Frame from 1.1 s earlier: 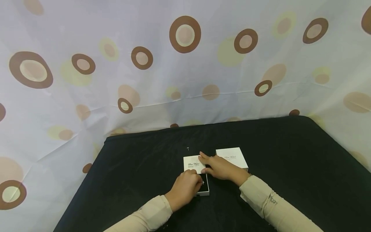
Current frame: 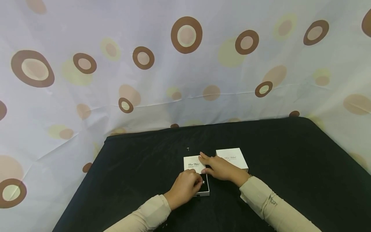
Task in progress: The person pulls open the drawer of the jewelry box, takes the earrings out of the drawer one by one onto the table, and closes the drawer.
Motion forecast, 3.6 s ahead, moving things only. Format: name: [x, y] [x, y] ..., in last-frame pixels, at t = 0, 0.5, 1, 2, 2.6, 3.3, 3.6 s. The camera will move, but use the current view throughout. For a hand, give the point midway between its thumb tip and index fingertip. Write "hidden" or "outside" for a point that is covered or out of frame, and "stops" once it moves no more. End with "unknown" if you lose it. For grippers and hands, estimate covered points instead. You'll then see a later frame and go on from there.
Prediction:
small silver earring: [203, 182] [203, 182] [203, 181] [197, 171] [193, 162] [190, 153] hidden
left hand: [205, 180] [205, 180] [204, 179] [200, 170] [196, 161] [193, 154] unknown

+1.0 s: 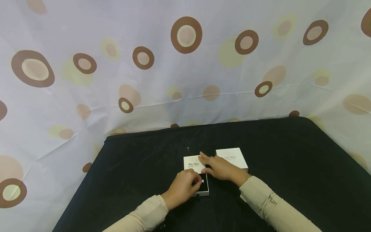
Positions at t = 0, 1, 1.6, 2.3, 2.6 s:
small silver earring: [203, 181] [196, 171] [193, 162] [190, 153] hidden
left hand: [204, 179] [200, 170] [196, 161] [193, 154] unknown

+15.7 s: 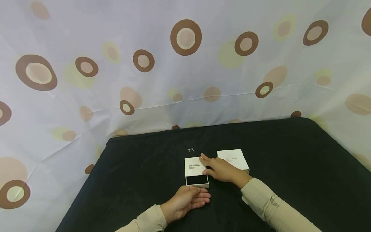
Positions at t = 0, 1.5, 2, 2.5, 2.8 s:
left hand: [208, 187] [208, 182] [207, 179] [207, 178] unknown

